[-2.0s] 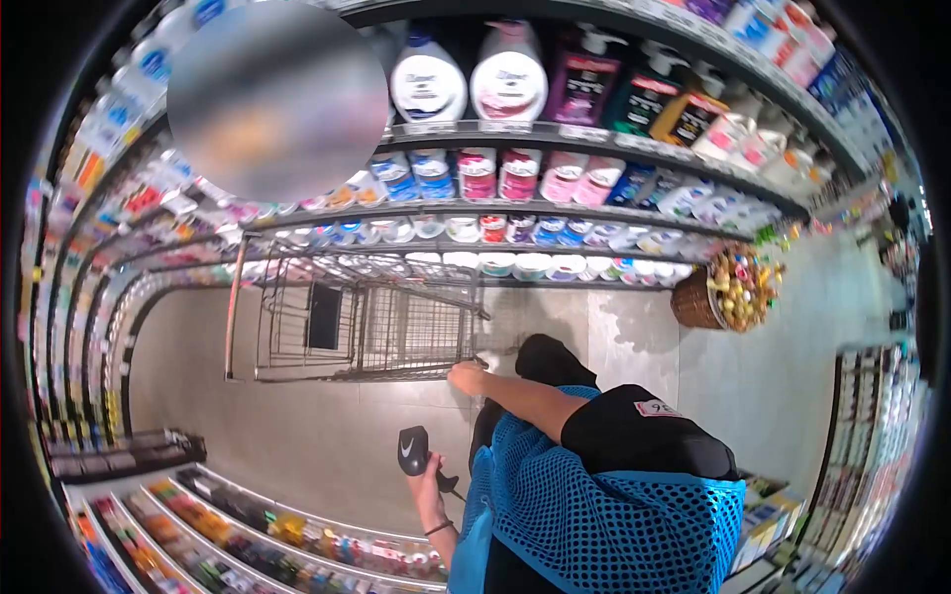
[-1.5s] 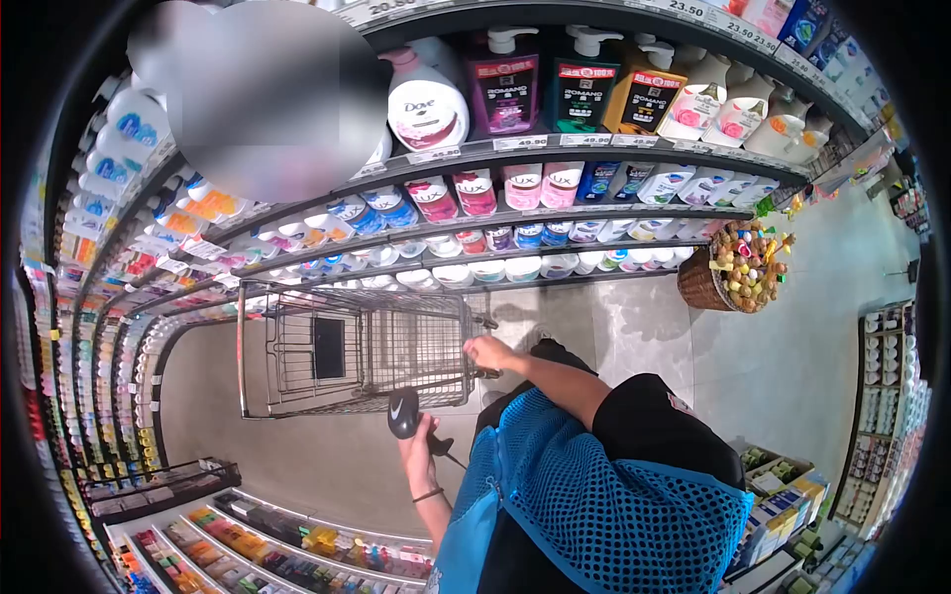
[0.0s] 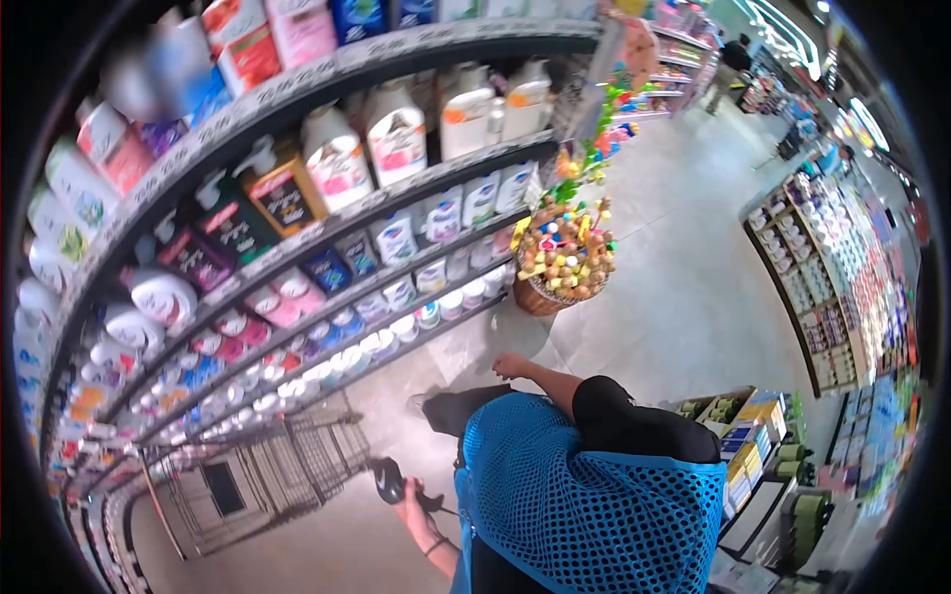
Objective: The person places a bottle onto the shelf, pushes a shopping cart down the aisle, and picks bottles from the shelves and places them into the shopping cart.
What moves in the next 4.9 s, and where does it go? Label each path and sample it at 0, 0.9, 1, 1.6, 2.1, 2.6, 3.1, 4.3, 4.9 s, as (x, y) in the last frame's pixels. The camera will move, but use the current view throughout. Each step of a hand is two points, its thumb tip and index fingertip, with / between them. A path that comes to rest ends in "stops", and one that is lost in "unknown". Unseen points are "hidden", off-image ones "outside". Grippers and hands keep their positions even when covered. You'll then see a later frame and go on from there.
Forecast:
black handheld barcode scanner: (389, 480) (466, 338) (473, 333) (479, 339) (485, 304) (424, 415) (366, 537) (285, 535) (284, 541)
white bottle with blue pump: (516, 187) (510, 190) (505, 195) (515, 193) (537, 204) (457, 334) (285, 436) (226, 461) (230, 464)
left hand: (411, 478)/(402, 477) (488, 340)/(479, 343) (499, 334)/(488, 336) (503, 337)/(494, 339) (507, 309)/(493, 308) (448, 421)/(429, 407) (371, 527)/(368, 527) (281, 522)/(285, 527) (288, 532)/(293, 534)
right hand: (490, 369)/(490, 371) (524, 171)/(531, 161) (513, 169)/(520, 159) (520, 169)/(527, 167) (553, 186)/(554, 181) (464, 324)/(457, 316) (261, 439)/(261, 435) (219, 470)/(217, 459) (116, 543)/(116, 544)

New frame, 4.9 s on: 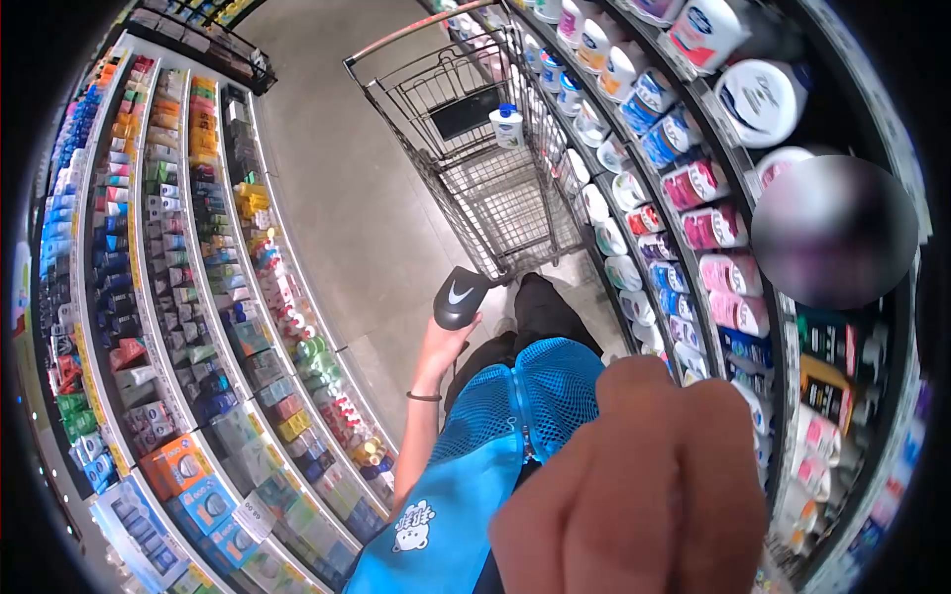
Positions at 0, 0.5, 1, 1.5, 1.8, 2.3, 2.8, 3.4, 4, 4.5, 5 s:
black handheld barcode scanner: (459, 298) (524, 376) (658, 415) (670, 463) (670, 463) (676, 464) (686, 476) (498, 335) (408, 328) (411, 305) (421, 318)
white bottle with blue pump: (746, 454) (746, 454) (746, 454) (746, 454) (741, 457) (743, 481) (705, 506) (617, 345) (501, 142) (503, 141) (490, 141)
left hand: (480, 316)/(472, 311) (533, 401)/(528, 388) (649, 438)/(647, 423) (660, 481)/(662, 470) (664, 481)/(663, 471) (668, 482)/(667, 474) (673, 493)/(679, 476) (503, 365)/(503, 342) (427, 336)/(424, 335) (433, 309)/(428, 310) (438, 339)/(434, 334)
right hand: outside outside outside (752, 497)/(755, 493) (762, 478)/(768, 477) (755, 508)/(753, 504) (718, 542)/(719, 536) (645, 362)/(648, 352) (490, 130)/(498, 128) (499, 144)/(514, 138) (559, 300)/(557, 293)

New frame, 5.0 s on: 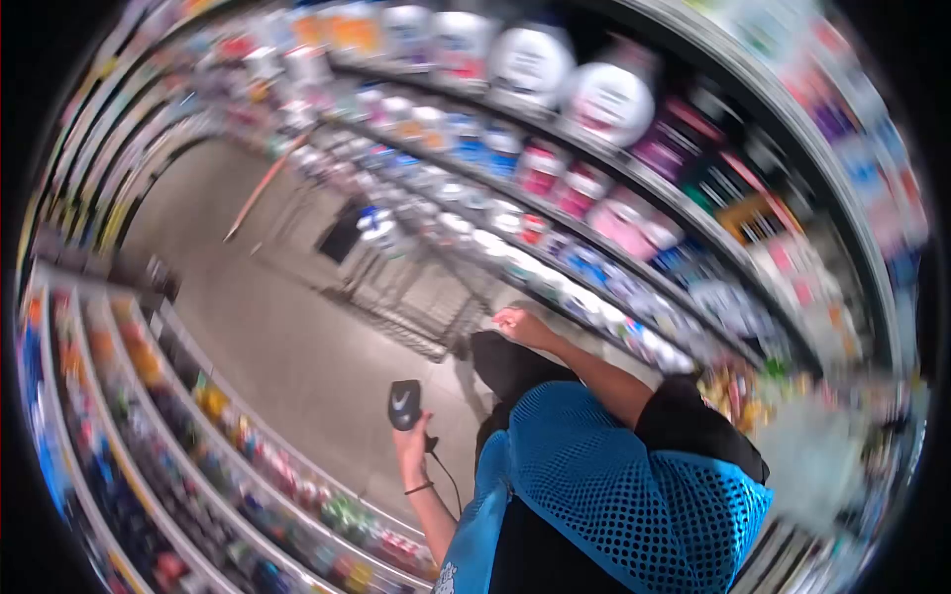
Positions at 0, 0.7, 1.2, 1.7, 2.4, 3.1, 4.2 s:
black handheld barcode scanner: (404, 404) (562, 419) (678, 404) (667, 416) (588, 431) (367, 452) (388, 387)
white bottle with blue pump: (746, 322) (746, 322) (736, 332) (761, 355) (675, 406) (409, 274) (388, 254)
left hand: (428, 412)/(422, 411) (575, 439)/(567, 429) (685, 423)/(679, 412) (676, 435)/(670, 426) (590, 458)/(590, 435) (385, 450)/(383, 451) (412, 393)/(407, 393)
right hand: (503, 325)/(498, 322) (740, 364)/(744, 363) (764, 323)/(767, 322) (781, 361)/(783, 363) (721, 417)/(715, 403) (381, 269)/(386, 260) (434, 281)/(432, 275)

